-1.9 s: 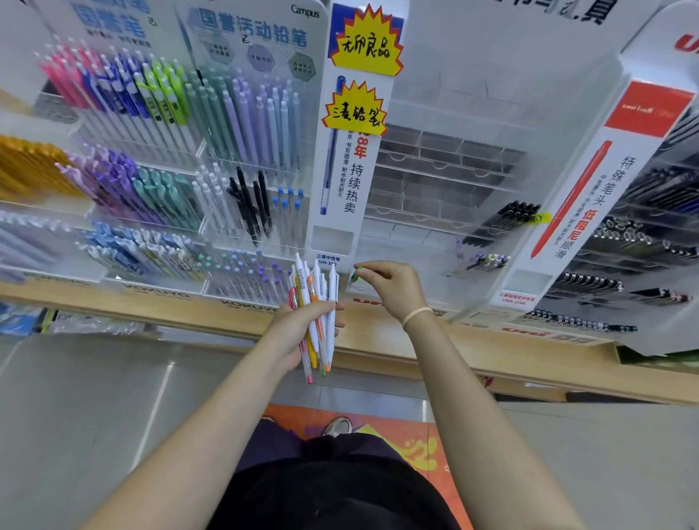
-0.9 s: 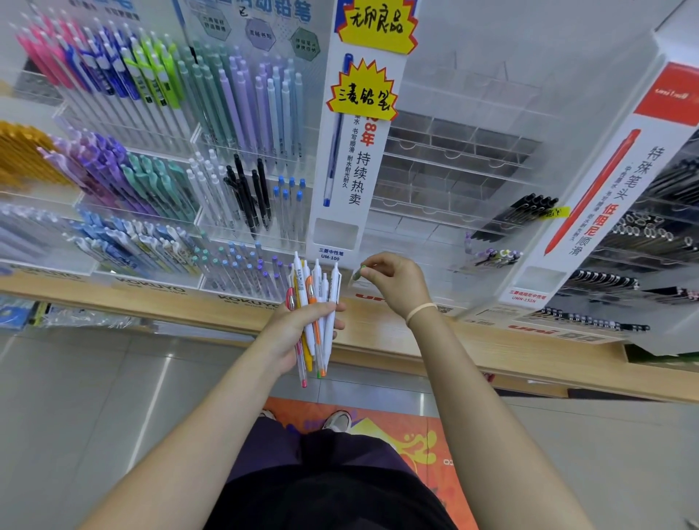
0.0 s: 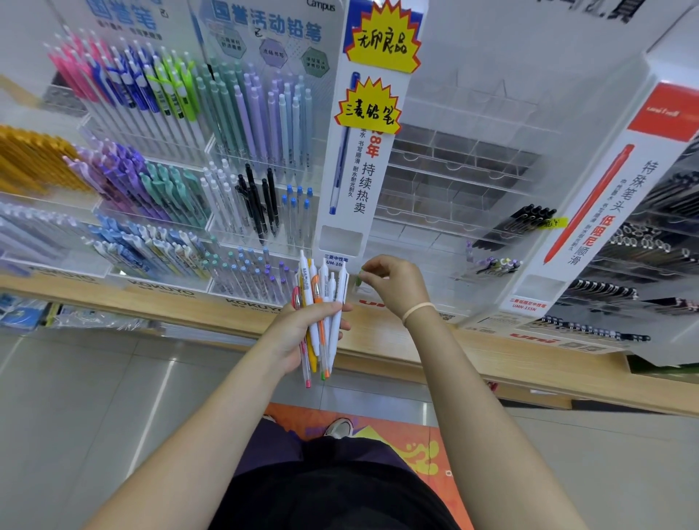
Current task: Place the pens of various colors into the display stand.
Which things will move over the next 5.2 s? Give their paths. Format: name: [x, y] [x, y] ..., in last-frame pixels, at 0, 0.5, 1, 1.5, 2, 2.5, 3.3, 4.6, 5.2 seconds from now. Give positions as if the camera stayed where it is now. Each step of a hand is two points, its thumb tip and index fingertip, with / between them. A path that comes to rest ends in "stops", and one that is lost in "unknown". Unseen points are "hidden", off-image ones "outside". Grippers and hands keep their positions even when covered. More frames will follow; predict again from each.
bunch of assorted pens: [319, 315] [352, 253] [204, 250] outside outside outside outside outside outside
white pen: hidden [390, 254] [264, 229] outside [2, 225] [14, 226] hidden hidden hidden
left hand: [339, 306]/[344, 300] [382, 240]/[389, 241] [218, 237]/[229, 245] outside outside outside outside outside outside
right hand: [365, 270]/[365, 271] [414, 192]/[403, 198] [273, 170]/[268, 177] [12, 181]/outside [4, 198]/[3, 198] [12, 219]/[18, 218] outside outside outside

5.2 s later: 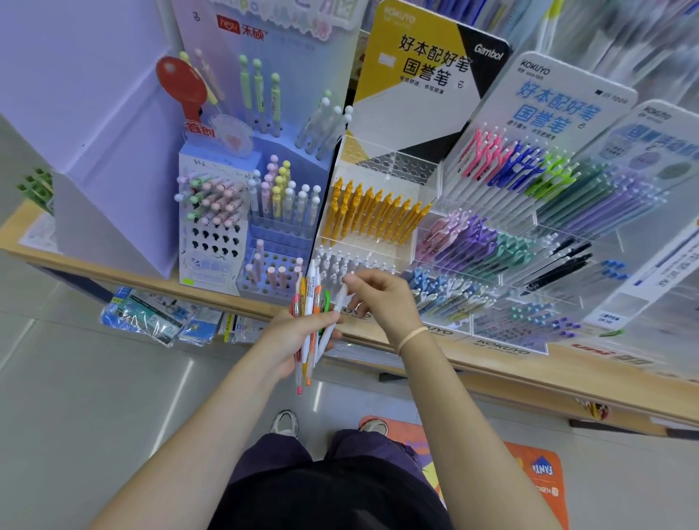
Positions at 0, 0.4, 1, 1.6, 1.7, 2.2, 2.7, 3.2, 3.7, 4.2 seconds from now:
bunch of assorted pens: [308, 325] [302, 320] [309, 311] [313, 312] [314, 313] [329, 316] [305, 331] [304, 332] [311, 328] [339, 305]
white pen: [331, 321] [374, 279] [369, 272] [356, 279] [356, 280] hidden hidden hidden hidden hidden
white pen: hidden hidden hidden hidden hidden [341, 308] [385, 274] [358, 285] [350, 291] hidden
green-capped pen: [325, 306] [317, 301] [325, 296] [328, 296] [331, 297] [354, 307] [323, 315] [322, 317] [329, 316] [378, 293]
orange-capped pen: hidden hidden hidden hidden hidden hidden [316, 305] [314, 308] [323, 305] [359, 279]
pink-capped pen: hidden hidden hidden hidden hidden hidden [291, 348] [289, 352] [292, 347] [323, 321]
left hand: [340, 314]/[338, 311] [331, 302]/[329, 305] [337, 293]/[336, 294] [340, 295]/[340, 295] [337, 299]/[341, 297] [356, 311]/[360, 301] [330, 320]/[331, 315] [327, 320]/[329, 313] [333, 315]/[338, 309] [371, 299]/[370, 291]
right hand: [349, 278]/[347, 285] [404, 252]/[399, 254] [381, 254]/[378, 251] [355, 268]/[354, 268] [355, 270]/[353, 269] [355, 266]/[352, 276] [408, 257]/[402, 250] [368, 278]/[364, 271] [358, 279]/[359, 281] [401, 260]/[401, 269]

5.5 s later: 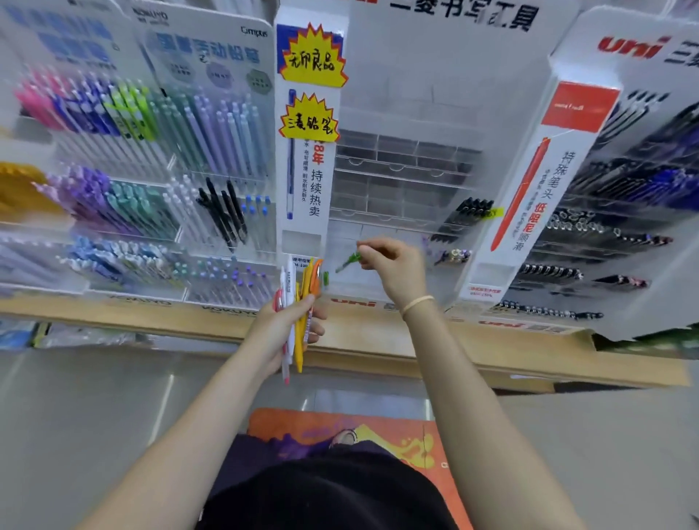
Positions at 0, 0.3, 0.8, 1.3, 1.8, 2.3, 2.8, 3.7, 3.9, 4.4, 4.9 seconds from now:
bunch of assorted pens: [296, 315] [293, 320] [297, 327] [303, 326] [309, 331] [312, 333] [310, 328] [314, 324] [316, 323] [304, 317] [90, 280]
green-capped pen: [348, 262] [334, 282] stops
orange-capped pen: [315, 286] [309, 291] [311, 302] [329, 298] [369, 260] [362, 266] [357, 283] stops
yellow pen: [301, 322] [300, 322] [303, 328] [309, 325] [316, 332] [319, 332] [319, 326] [326, 324] [329, 324] [319, 314] [142, 239]
pink-capped pen: [282, 333] [281, 343] [286, 349] [293, 345] [302, 349] [301, 349] [298, 344] [300, 341] [302, 342] [289, 336] [78, 302]
left hand: [312, 297]/[318, 298] [308, 301]/[314, 300] [311, 308]/[318, 309] [328, 308]/[329, 307] [327, 305]/[331, 309] [328, 311]/[326, 309] [328, 308]/[328, 306] [333, 303]/[334, 300] [338, 307]/[337, 301] [325, 298]/[325, 290] [101, 250]/[116, 252]
right hand: [363, 252]/[360, 246] [336, 274]/[336, 272] [330, 274]/[330, 273] [344, 263]/[338, 271] [391, 239]/[384, 239] [366, 251]/[361, 250] [361, 273]/[356, 285] [357, 276]/[357, 285] [366, 260]/[363, 269] [339, 257]/[325, 258] [157, 196]/[153, 202]

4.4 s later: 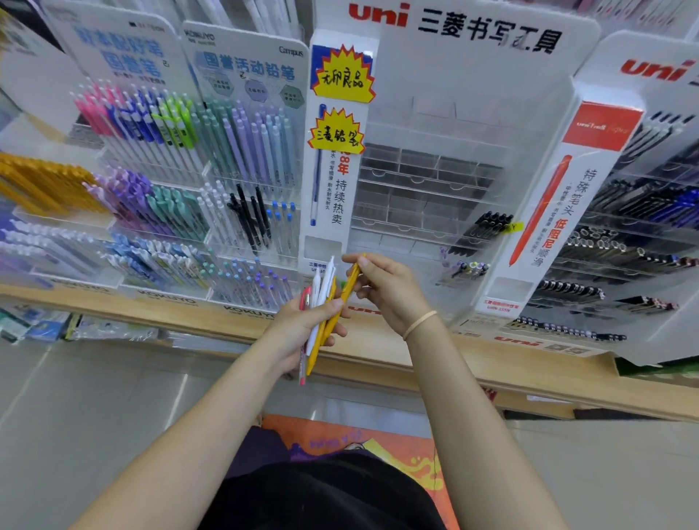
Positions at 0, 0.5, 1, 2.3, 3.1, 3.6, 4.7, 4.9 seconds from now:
bunch of assorted pens: [318, 317] [121, 270] outside outside outside outside outside outside
yellow pen: [333, 315] [171, 234] outside outside hidden hidden hidden hidden
yellow pen: hidden [131, 277] outside outside outside outside outside outside
pink-capped pen: [303, 334] [109, 290] outside outside outside outside outside outside
left hand: [339, 300]/[340, 292] [134, 243]/[146, 244] outside outside outside outside outside outside
right hand: [355, 261]/[342, 260] [189, 194]/[184, 199] [11, 165]/outside outside outside outside outside outside

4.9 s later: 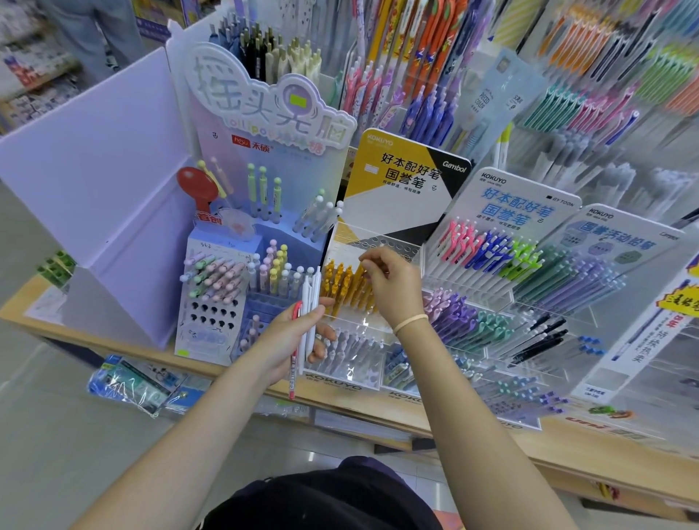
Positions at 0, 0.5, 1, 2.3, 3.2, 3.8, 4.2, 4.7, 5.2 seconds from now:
bunch of assorted pens: [305, 326] [308, 324] [308, 328] [309, 330] [301, 373] [306, 393] [302, 392] [301, 388] hidden
white pen: hidden hidden hidden [319, 317] [376, 334] [364, 356] [352, 355] [348, 352] hidden
white pen: hidden hidden hidden [308, 325] [310, 356] [316, 375] [313, 373] [313, 369] [336, 372]
pink-capped pen: [294, 350] [298, 347] [300, 348] [297, 354] [290, 390] [293, 412] [289, 412] [289, 406] [301, 406]
left hand: [324, 306]/[334, 301] [327, 305]/[338, 300] [329, 306]/[339, 302] [328, 314]/[338, 307] [327, 346]/[325, 356] [319, 368]/[328, 364] [317, 369]/[325, 365] [318, 365]/[324, 364] [333, 367]/[344, 378]
right hand: [369, 263]/[361, 261] [370, 271]/[363, 268] [369, 278]/[363, 275] [362, 270]/[358, 270] [398, 304]/[384, 306] [375, 347]/[369, 340] [357, 351]/[352, 343] [352, 346]/[349, 345] [366, 342]/[359, 344]

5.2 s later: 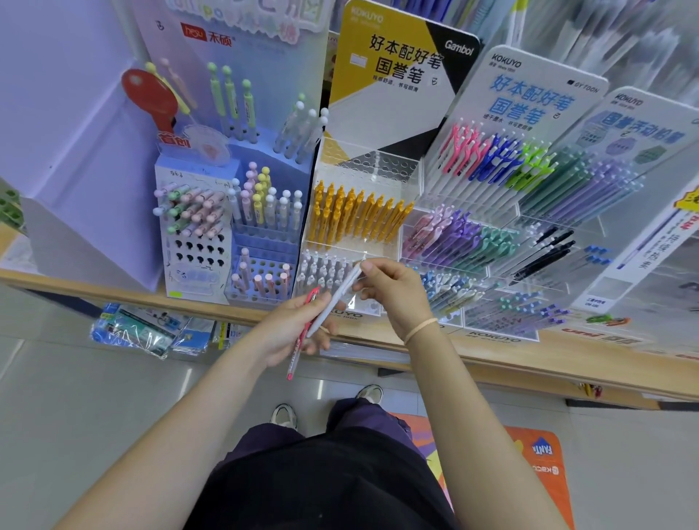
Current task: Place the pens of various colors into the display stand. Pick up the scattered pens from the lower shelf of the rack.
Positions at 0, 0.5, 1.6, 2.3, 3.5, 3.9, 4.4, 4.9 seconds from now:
white pen: [334, 299] [365, 285] hidden hidden hidden hidden hidden hidden
pink-capped pen: [301, 333] [296, 342] [390, 265] outside [629, 326] [625, 325] [625, 325] hidden
left hand: [331, 293]/[344, 305] [316, 297]/[321, 314] [394, 269]/[407, 265] [670, 315]/[665, 273] [624, 327]/[623, 275] [646, 327]/[631, 279] [698, 446]/[678, 424] [565, 380]/[558, 354]
right hand: [364, 266]/[356, 269] [387, 267]/[385, 266] [408, 259]/[405, 255] outside [631, 323]/[633, 325] [680, 336]/[670, 326] outside [566, 395]/[602, 391]

